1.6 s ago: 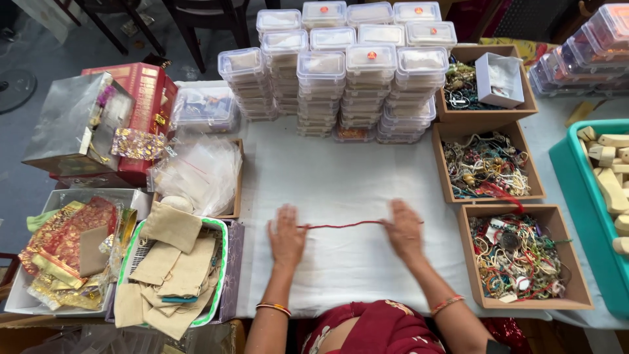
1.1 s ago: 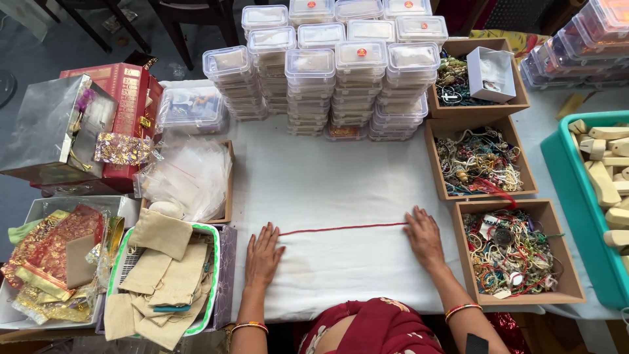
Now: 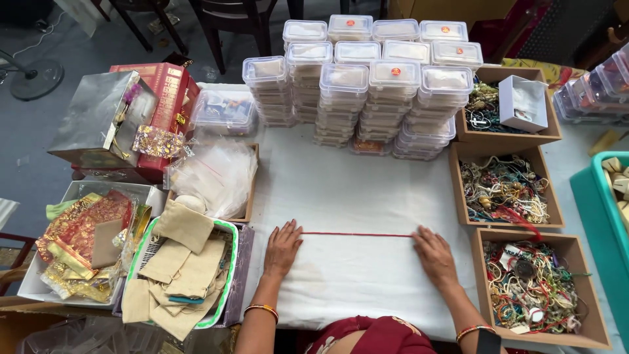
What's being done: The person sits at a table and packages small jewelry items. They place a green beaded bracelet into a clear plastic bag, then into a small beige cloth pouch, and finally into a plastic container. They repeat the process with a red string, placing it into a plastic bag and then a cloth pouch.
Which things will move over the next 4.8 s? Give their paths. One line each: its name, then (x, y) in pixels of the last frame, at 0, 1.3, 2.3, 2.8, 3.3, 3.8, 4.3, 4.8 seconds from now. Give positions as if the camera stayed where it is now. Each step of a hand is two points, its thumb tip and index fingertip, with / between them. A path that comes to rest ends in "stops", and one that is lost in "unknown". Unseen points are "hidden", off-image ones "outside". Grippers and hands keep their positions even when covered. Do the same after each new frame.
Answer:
left hand: (306, 241)/(303, 224) (366, 235)/(366, 228) (316, 228)/(319, 223) (320, 229)/(324, 225) (327, 230)/(327, 228) (328, 228)/(323, 211) (333, 234)/(335, 225) (321, 225)/(323, 224)
right hand: (411, 246)/(411, 232) (367, 234)/(367, 231) (388, 233)/(390, 223) (378, 232)/(380, 226) (343, 247)/(348, 220) (379, 244)/(384, 221) (380, 243)/(384, 227) (380, 243)/(384, 227)

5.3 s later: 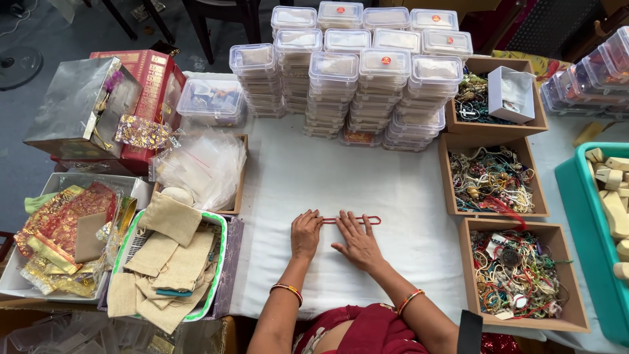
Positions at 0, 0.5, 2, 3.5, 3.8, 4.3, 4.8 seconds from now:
left hand: (323, 222)/(322, 218) (323, 223)/(321, 215) (346, 227)/(342, 223) (347, 226)/(351, 225) (338, 214)/(345, 210) (343, 223)/(353, 222) (356, 225)/(360, 225)
right hand: (335, 242)/(341, 215) (358, 242)/(362, 218) (350, 237)/(355, 211) (357, 229)/(355, 226) (355, 230)/(356, 227) (362, 223)/(362, 222) (357, 235)/(358, 227)

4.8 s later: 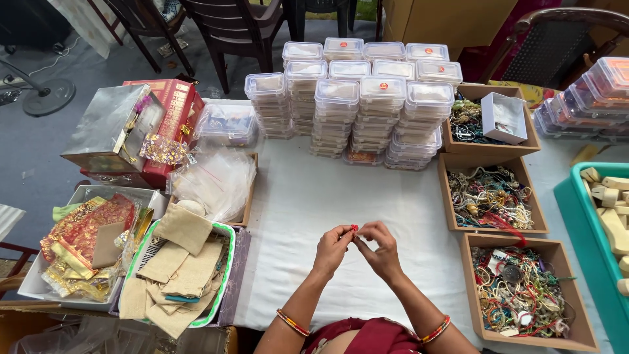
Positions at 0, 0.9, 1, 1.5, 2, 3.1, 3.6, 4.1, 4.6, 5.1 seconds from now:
red string: (354, 230) (355, 244) (355, 244) (351, 247) (360, 251) (373, 247) (355, 254) (372, 237) (350, 240) (346, 237)
small clear plastic bag: hidden hidden hidden hidden hidden (280, 184) (330, 223) (316, 215) (325, 222) (319, 226)
left hand: (354, 230)/(358, 232) (355, 238)/(358, 241) (354, 238)/(358, 238) (348, 239)/(355, 244) (331, 233)/(318, 215) (294, 200)/(291, 183) (338, 238)/(337, 239) (327, 242)/(332, 232) (332, 252)/(335, 233) (335, 252)/(340, 234)
right hand: (355, 240)/(356, 232) (356, 243)/(358, 239) (356, 243)/(357, 239) (354, 244)/(351, 225) (365, 240)/(358, 236) (377, 236)/(369, 232) (353, 239)/(352, 235) (380, 221)/(368, 221) (368, 217)/(347, 224) (377, 210)/(359, 223)

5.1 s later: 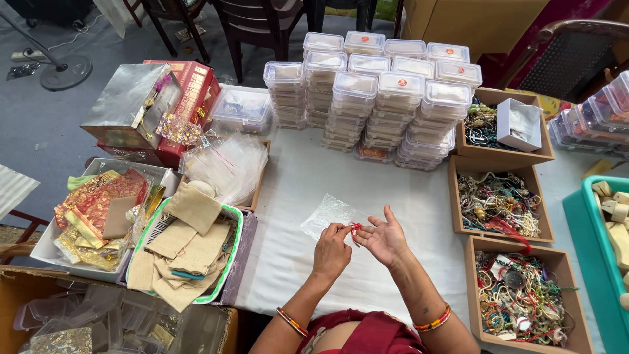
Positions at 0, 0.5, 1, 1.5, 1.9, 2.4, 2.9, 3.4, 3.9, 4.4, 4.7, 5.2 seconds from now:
red string: (355, 231) (356, 240) (357, 251) (355, 240) (352, 240) (351, 243) (342, 236) (352, 223) (360, 242) (361, 249) (357, 238) (363, 236)
small clear plastic bag: (329, 217) (347, 227) (359, 235) (360, 230) (361, 231) (373, 217) (373, 230) (378, 217) (376, 218) (365, 232) (355, 231) (362, 227)
left hand: (343, 245)/(350, 227) (344, 233)/(351, 218) (312, 230)/(329, 213) (330, 232)/(341, 211) (343, 245)/(351, 221) (347, 230)/(353, 222) (335, 223)/(343, 220) (344, 224)/(345, 223) (358, 231)/(355, 217) (355, 233)/(355, 233) (349, 228)/(348, 226) (356, 232)/(359, 226)
right hand: (388, 207)/(369, 219) (353, 241)/(355, 233) (380, 221)/(384, 222) (379, 238)/(379, 232) (376, 240)/(377, 234) (403, 224)/(407, 208) (412, 224)/(406, 221) (411, 216)/(411, 207) (375, 228)/(372, 224) (373, 232)/(368, 225) (372, 246)/(362, 225) (372, 235)/(371, 233)

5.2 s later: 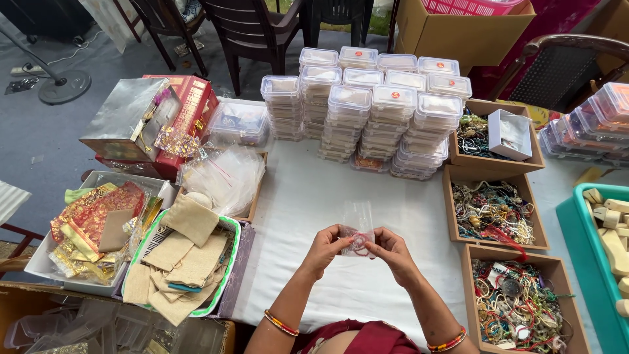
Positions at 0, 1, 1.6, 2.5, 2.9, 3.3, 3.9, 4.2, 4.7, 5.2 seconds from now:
red string: (359, 244) (355, 241) (354, 255) (376, 266) (379, 260) (382, 262) hidden hidden hidden hidden
small clear plastic bag: (358, 234) (358, 242) (355, 253) (375, 264) (379, 258) (382, 260) (336, 243) (346, 257) (355, 256) (347, 261)
beige cloth pouch: (191, 220) (191, 220) (191, 220) (228, 202) (314, 229) (315, 230) (318, 228) (327, 230) (337, 233) (335, 232)
left hand: (352, 239)/(355, 234) (340, 235)/(349, 236) (351, 248)/(352, 244) (242, 218)/(240, 213) (322, 248)/(320, 243) (337, 238)/(331, 231) (326, 248)/(326, 235) (337, 251)/(341, 238) (334, 258)/(336, 247) (332, 256)/(331, 255)
right hand: (368, 242)/(367, 240) (365, 251)/(364, 245) (360, 252)/(359, 243) (379, 257)/(379, 255) (385, 253)/(384, 252) (388, 254)/(388, 252) (346, 247)/(346, 244) (346, 249)/(346, 245) (363, 246)/(367, 247) (351, 250)/(355, 252)

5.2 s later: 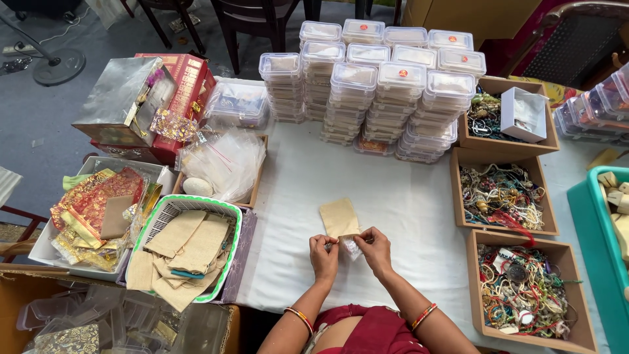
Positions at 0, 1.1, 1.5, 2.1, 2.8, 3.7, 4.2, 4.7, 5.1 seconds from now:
beige cloth pouch: (340, 219) (338, 217) (337, 219) (341, 221) (353, 225) (351, 221) (351, 228) stops
left hand: (336, 242)/(335, 241) (348, 241)/(347, 235) (335, 225)/(325, 222) (351, 232)/(339, 224) (354, 255)/(349, 236) (348, 250)/(350, 243) (352, 255)/(353, 249) (356, 242)/(347, 222) (349, 246)/(346, 224)
right hand: (356, 236)/(360, 238) (360, 236)/(362, 231) (359, 241)/(362, 230) (360, 237)/(363, 229) (361, 246)/(359, 240) (349, 260)/(352, 237) (348, 260)/(345, 243) (342, 261)/(344, 236) (357, 267)/(354, 251)

